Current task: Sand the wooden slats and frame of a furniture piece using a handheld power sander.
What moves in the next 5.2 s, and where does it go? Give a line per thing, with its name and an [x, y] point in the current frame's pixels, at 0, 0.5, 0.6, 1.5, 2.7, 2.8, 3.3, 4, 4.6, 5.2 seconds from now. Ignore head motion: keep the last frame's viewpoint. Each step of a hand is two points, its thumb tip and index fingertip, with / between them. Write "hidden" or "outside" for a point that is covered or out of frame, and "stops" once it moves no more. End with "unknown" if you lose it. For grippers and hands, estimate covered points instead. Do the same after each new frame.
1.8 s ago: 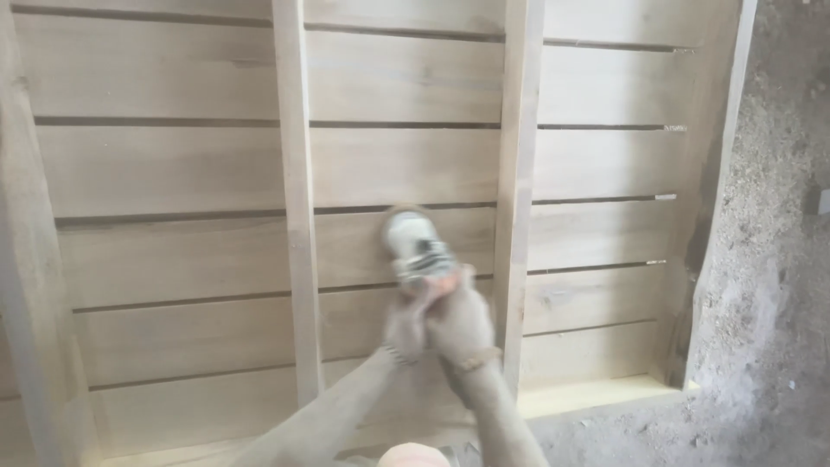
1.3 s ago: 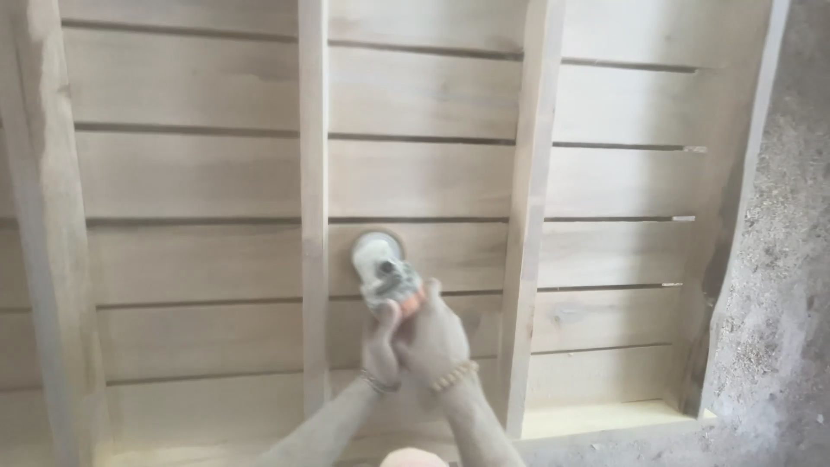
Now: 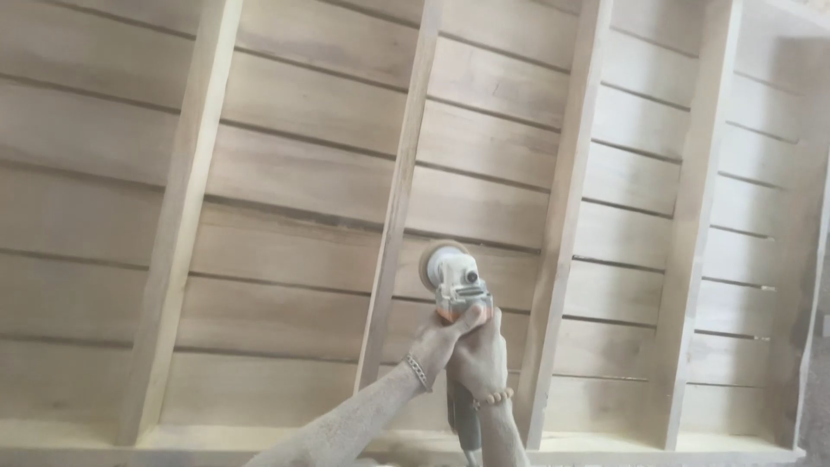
orange and grey handheld power sander: [463, 315] [434, 257] [410, 245] [407, 272] [460, 232] [463, 234] [426, 229] [469, 230] [456, 222] [383, 215]
left hand: [479, 307]/[471, 308] [441, 249]/[445, 257] [420, 238]/[422, 243] [407, 260]/[418, 267] [468, 220]/[465, 233] [475, 222]/[465, 236] [426, 219]/[433, 224] [486, 218]/[478, 233] [464, 210]/[468, 222] [378, 208]/[394, 214]
right hand: [446, 330]/[474, 316] [429, 266]/[452, 263] [403, 259]/[431, 241] [399, 275]/[427, 268] [441, 231]/[469, 236] [439, 234]/[471, 236] [423, 234]/[450, 236] [450, 238]/[477, 224] [447, 229]/[472, 225] [371, 225]/[405, 220]

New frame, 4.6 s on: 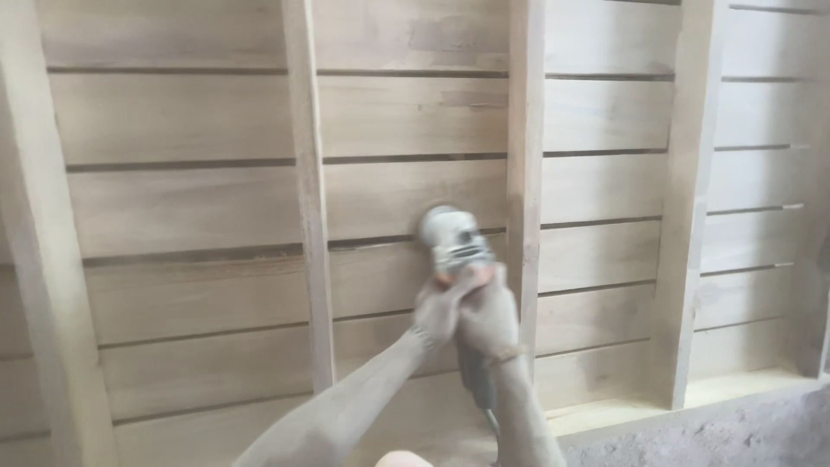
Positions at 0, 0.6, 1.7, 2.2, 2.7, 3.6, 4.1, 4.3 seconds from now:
orange and grey handheld power sander: [464, 278] [380, 288] [432, 288] [427, 271] [443, 271] [493, 264] [499, 267] [496, 307]
left hand: [474, 271]/[477, 270] [374, 284]/[393, 277] [431, 281]/[446, 277] [423, 261]/[437, 258] [442, 264]/[459, 262] [499, 253]/[490, 249] [518, 258]/[502, 263] [509, 296]/[497, 288]
right hand: [455, 287]/[483, 275] [369, 307]/[406, 287] [417, 294]/[455, 285] [416, 280]/[454, 270] [440, 272]/[473, 269] [476, 270]/[500, 260] [478, 276]/[500, 265] [473, 310]/[500, 294]

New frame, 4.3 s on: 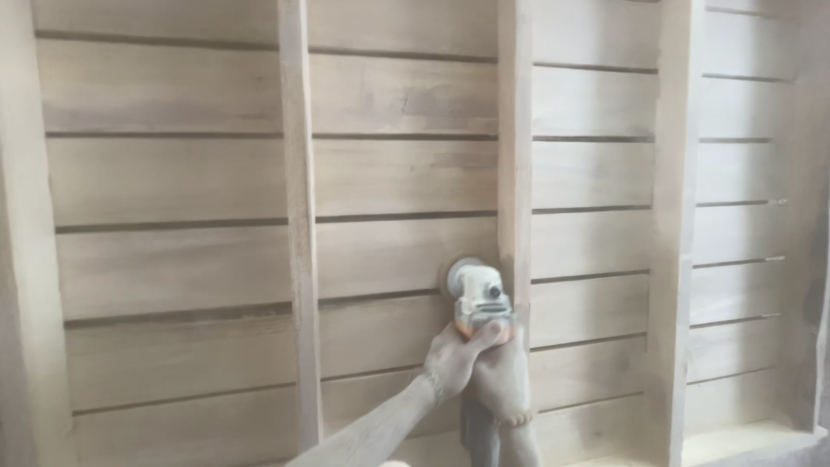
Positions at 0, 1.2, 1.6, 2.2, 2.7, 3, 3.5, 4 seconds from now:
orange and grey handheld power sander: [485, 332] [478, 244] [448, 269] [481, 269] [447, 259] [427, 226] [419, 271] [433, 240]
left hand: [496, 320]/[485, 314] [491, 230]/[481, 242] [455, 261]/[455, 262] [492, 260]/[488, 263] [446, 245]/[457, 246] [421, 207]/[440, 219] [414, 258]/[437, 266] [431, 226]/[455, 230]
right hand: [462, 336]/[488, 320] [462, 252]/[492, 251] [439, 273]/[470, 267] [466, 270]/[493, 266] [435, 270]/[467, 256] [402, 234]/[449, 232] [399, 280]/[443, 272] [424, 251]/[454, 243]

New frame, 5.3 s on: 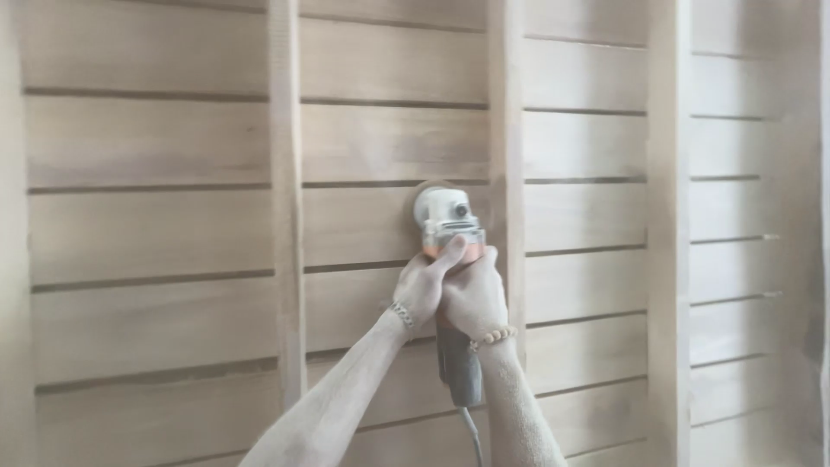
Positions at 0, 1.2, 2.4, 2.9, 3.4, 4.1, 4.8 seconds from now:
orange and grey handheld power sander: [454, 258] [463, 248] [417, 253] [468, 283] [474, 249] [480, 226] [504, 230]
left hand: [458, 239]/[468, 253] [474, 228]/[472, 245] [412, 243]/[429, 246] [477, 269]/[467, 276] [478, 232]/[473, 248] [493, 213]/[476, 237] [516, 213]/[509, 224]
right hand: [448, 267]/[482, 260] [448, 253]/[451, 250] [403, 260]/[439, 252] [450, 291]/[484, 280] [455, 259]/[490, 255] [461, 231]/[468, 229] [491, 229]/[495, 212]

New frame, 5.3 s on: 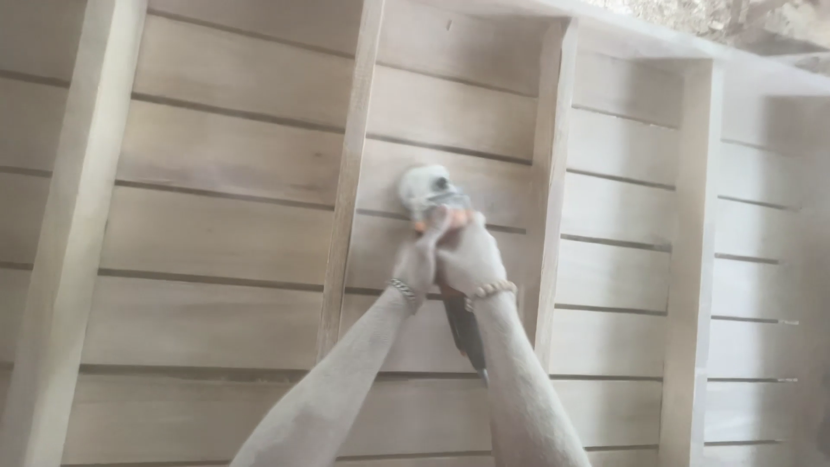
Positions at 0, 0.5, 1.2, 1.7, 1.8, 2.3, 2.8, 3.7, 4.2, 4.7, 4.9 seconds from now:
orange and grey handheld power sander: [442, 227] [469, 235] [443, 187] [432, 266] [433, 256] [501, 218] [487, 213] [499, 240] [441, 227] [470, 238] [399, 218]
left hand: [451, 217]/[462, 227] [482, 224]/[481, 234] [442, 160]/[448, 184] [431, 247]/[448, 260] [431, 237]/[441, 250] [509, 200]/[501, 218] [494, 189]/[492, 209] [514, 221]/[483, 240] [441, 214]/[448, 227] [479, 232]/[463, 243] [401, 204]/[419, 212]
right hand: [430, 238]/[444, 235] [461, 237]/[468, 228] [424, 197]/[470, 194] [416, 276]/[458, 270] [411, 268]/[459, 262] [484, 238]/[502, 225] [472, 212]/[508, 214] [482, 242]/[486, 232] [430, 242]/[464, 232] [460, 245]/[487, 233] [393, 231]/[431, 221]

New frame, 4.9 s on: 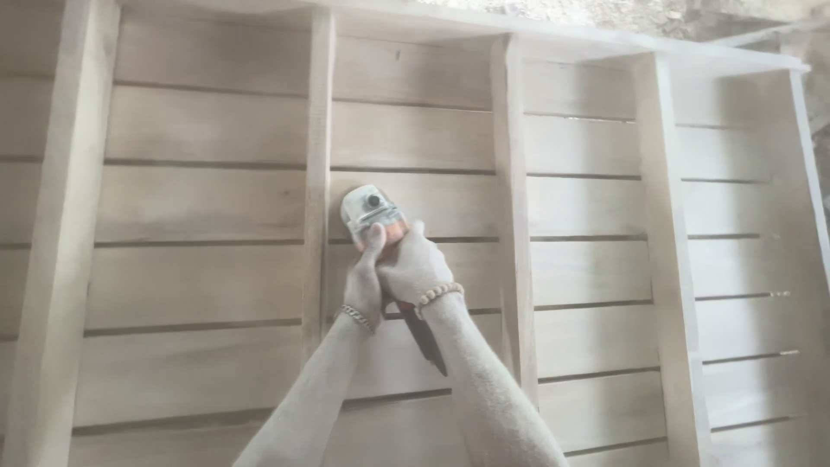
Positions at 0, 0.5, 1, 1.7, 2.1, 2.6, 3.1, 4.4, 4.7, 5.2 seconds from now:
orange and grey handheld power sander: [384, 239] [479, 267] [511, 256] [448, 179] [495, 205] [461, 210] [505, 215] [425, 170] [515, 149] [439, 137]
left hand: [383, 225]/[404, 232] [490, 255]/[479, 266] [519, 240]/[502, 261] [450, 162]/[446, 188] [498, 189]/[481, 204] [467, 189]/[458, 204] [517, 193]/[500, 217] [425, 142]/[430, 173] [525, 122]/[509, 147] [436, 112]/[439, 140]
right hand: [379, 251]/[416, 239] [468, 271]/[477, 254] [491, 261]/[492, 253] [434, 185]/[435, 174] [478, 204]/[482, 190] [448, 211]/[451, 204] [483, 222]/[487, 217] [415, 174]/[439, 170] [499, 147]/[497, 141] [426, 144]/[430, 142]

